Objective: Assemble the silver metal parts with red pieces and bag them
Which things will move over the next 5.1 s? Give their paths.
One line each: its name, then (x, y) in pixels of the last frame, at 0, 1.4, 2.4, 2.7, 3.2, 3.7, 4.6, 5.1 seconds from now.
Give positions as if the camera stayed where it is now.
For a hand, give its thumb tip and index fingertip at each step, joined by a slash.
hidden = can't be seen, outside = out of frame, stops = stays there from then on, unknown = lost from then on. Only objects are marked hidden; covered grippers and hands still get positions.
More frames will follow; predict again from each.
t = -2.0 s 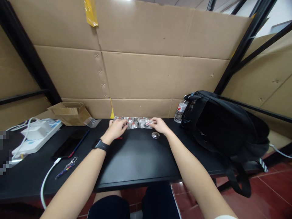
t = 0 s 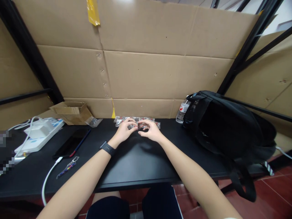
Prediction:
clear plastic bag: (94, 122) (94, 122) (96, 120) (107, 118) (132, 130) (132, 128) hidden hidden
silver metal disc: (142, 127) (138, 129) (142, 143) stops
silver metal disc: (156, 136) (156, 136) (156, 136) (156, 136) (155, 135) (154, 135) (141, 125) (141, 125)
small red piece: (136, 128) (137, 129) (143, 143) stops
small red piece: hidden hidden (119, 137) (119, 137) (119, 137) (122, 134) (137, 126) (136, 126)
left hand: (137, 127)/(137, 127) (137, 127)/(140, 126) (102, 125)/(99, 123) (109, 120)/(109, 121) (129, 132)/(128, 129) (122, 133)/(121, 135) (137, 125)/(138, 126) (136, 125)/(137, 125)
right hand: (139, 133)/(138, 124) (140, 131)/(140, 132) (143, 139)/(143, 138) (149, 132)/(148, 129) (156, 141)/(153, 133) (155, 141)/(151, 133) (139, 131)/(140, 121) (137, 131)/(139, 123)

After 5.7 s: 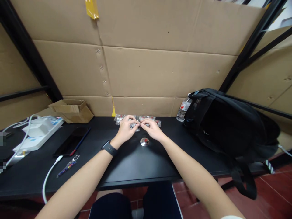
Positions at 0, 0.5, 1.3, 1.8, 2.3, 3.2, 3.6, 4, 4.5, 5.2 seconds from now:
clear plastic bag: hidden hidden (134, 127) (136, 126) (136, 127) (140, 131) (143, 132) stops
silver metal disc: (145, 142) (145, 142) (149, 122) (141, 124) (141, 125) (145, 125) (148, 125) (153, 130) (151, 128) (148, 129)
silver metal disc: (143, 124) (142, 130) (149, 123) (142, 124) (142, 125) (145, 125) (149, 126) (153, 130) (151, 129) (148, 130)
small red piece: (139, 123) (140, 130) hidden hidden hidden hidden hidden hidden hidden hidden
left hand: (138, 123)/(139, 124) (141, 131)/(141, 131) (136, 127)/(136, 128) (140, 125)/(139, 125) (139, 125)/(139, 125) (137, 138)/(136, 136) (139, 144)/(145, 138) (142, 143)/(147, 138) stops
right hand: (141, 124)/(141, 127) (141, 128)/(142, 130) (148, 121)/(147, 123) (141, 124)/(142, 124) (142, 126)/(139, 120) (142, 128)/(140, 120) (146, 129)/(143, 122) (152, 139)/(151, 133) (148, 137)/(150, 131) (147, 134)/(147, 131)

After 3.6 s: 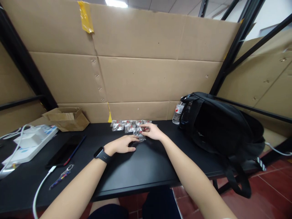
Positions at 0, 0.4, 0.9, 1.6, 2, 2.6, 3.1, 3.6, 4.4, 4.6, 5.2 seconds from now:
clear plastic bag: (140, 137) (142, 138) (141, 136) (140, 138) (140, 137) (139, 140) (137, 139) (135, 131) (136, 134) (135, 133) (121, 130)
silver metal disc: (144, 130) (149, 133) (147, 132) (144, 133) (143, 133) hidden hidden hidden hidden hidden hidden
silver metal disc: (144, 130) (149, 134) (147, 133) (144, 134) (143, 133) hidden hidden hidden hidden hidden hidden
left hand: (135, 148)/(141, 142) (138, 148)/(143, 143) (140, 147)/(143, 143) (139, 146)/(144, 143) (137, 146)/(143, 143) (132, 149)/(139, 147) (133, 140)/(134, 135) (132, 133)/(131, 131) (135, 139)/(136, 135) (132, 135)/(132, 133) (119, 130)/(118, 126)
right hand: (142, 134)/(139, 126) (148, 143)/(147, 137) (145, 141)/(146, 135) (144, 138)/(143, 135) (144, 137)/(143, 135) (140, 135)/(139, 129) (143, 137)/(140, 132) (141, 132)/(142, 133) (141, 136)/(138, 135) (138, 134)/(139, 136) (141, 139)/(141, 139)

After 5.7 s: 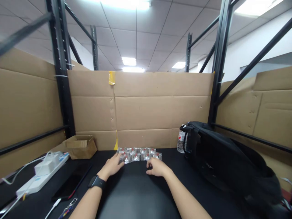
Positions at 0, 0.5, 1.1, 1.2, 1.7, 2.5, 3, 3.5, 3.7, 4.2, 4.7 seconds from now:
clear plastic bag: (126, 159) (121, 162) stops
clear plastic bag: (157, 156) (157, 156) (157, 156) (157, 156) (157, 156) (157, 156) (155, 155) (139, 167) (141, 170) (140, 164) (139, 157)
silver metal disc: hidden hidden hidden hidden hidden hidden hidden hidden (140, 167) (140, 166) (140, 174)
left hand: (123, 163)/(124, 155) (120, 167)/(120, 159) (122, 166)/(114, 159) (122, 167)/(114, 159) (121, 165)/(115, 160) (125, 164)/(124, 152) (124, 155)/(126, 152) (137, 168)/(139, 161) (138, 175)/(140, 164) (137, 162)/(139, 163) (133, 157)/(132, 154)
right hand: (148, 174)/(148, 169) (155, 171)/(154, 167) (159, 169)/(163, 157) (158, 169)/(163, 157) (155, 165)/(162, 155) (156, 160)/(155, 154) (158, 158)/(158, 154) (140, 169)/(142, 166) (142, 165)/(144, 165) (144, 159)/(146, 155) (144, 158)/(147, 152)

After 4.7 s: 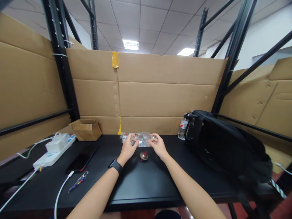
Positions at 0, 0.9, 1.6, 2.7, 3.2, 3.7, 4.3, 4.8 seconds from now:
clear plastic bag: (144, 140) (106, 136) stops
silver metal disc: (144, 155) (144, 156) (145, 146) (159, 143) (162, 146) (164, 148) stops
silver metal disc: (144, 158) (144, 158) (144, 158) (144, 158) (144, 155) (145, 151) (157, 144) (163, 147)
small red piece: hidden hidden (144, 146) (132, 151) hidden hidden (125, 155) (125, 155)
small red piece: (142, 160) (142, 160) (142, 160) (142, 160) (143, 157) (144, 153) (133, 147) (126, 153)
left hand: (137, 140)/(136, 138) (113, 142)/(110, 137) (144, 148)/(145, 145) (128, 150)/(131, 148) (140, 151)/(146, 153) (143, 152)/(143, 153) (131, 147)/(132, 146) (125, 155)/(126, 154)
right hand: (148, 141)/(151, 137) (147, 155)/(145, 147) (145, 147)/(146, 141) (157, 147)/(156, 142) (158, 147)/(157, 143) (145, 158)/(144, 147) (153, 149)/(153, 143) (162, 150)/(161, 147)

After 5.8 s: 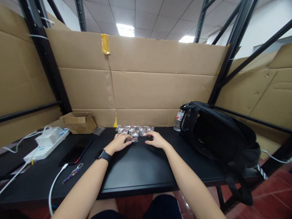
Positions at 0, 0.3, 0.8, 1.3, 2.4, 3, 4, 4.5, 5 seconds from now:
clear plastic bag: (133, 139) (137, 141) (142, 140) (140, 133) (109, 125) (101, 129) stops
silver metal disc: hidden hidden (141, 140) (143, 147) (143, 147) (143, 147) (142, 152) (139, 136) (139, 137)
small red piece: hidden hidden hidden hidden hidden hidden (144, 151) (141, 135) (138, 137)
left hand: (132, 141)/(133, 139) (136, 138)/(138, 140) (137, 139)/(137, 139) (135, 133)/(136, 133) (111, 125)/(112, 123) (103, 130)/(101, 128) (126, 133)/(129, 130) (138, 138)/(139, 136) (138, 138)/(139, 138)
right hand: (146, 143)/(145, 137) (140, 142)/(139, 139) (144, 134)/(143, 135) (144, 133)/(144, 130) (145, 133)/(145, 129) (143, 142)/(142, 137) (143, 154)/(141, 150) (141, 134)/(141, 134) (138, 142)/(140, 135)

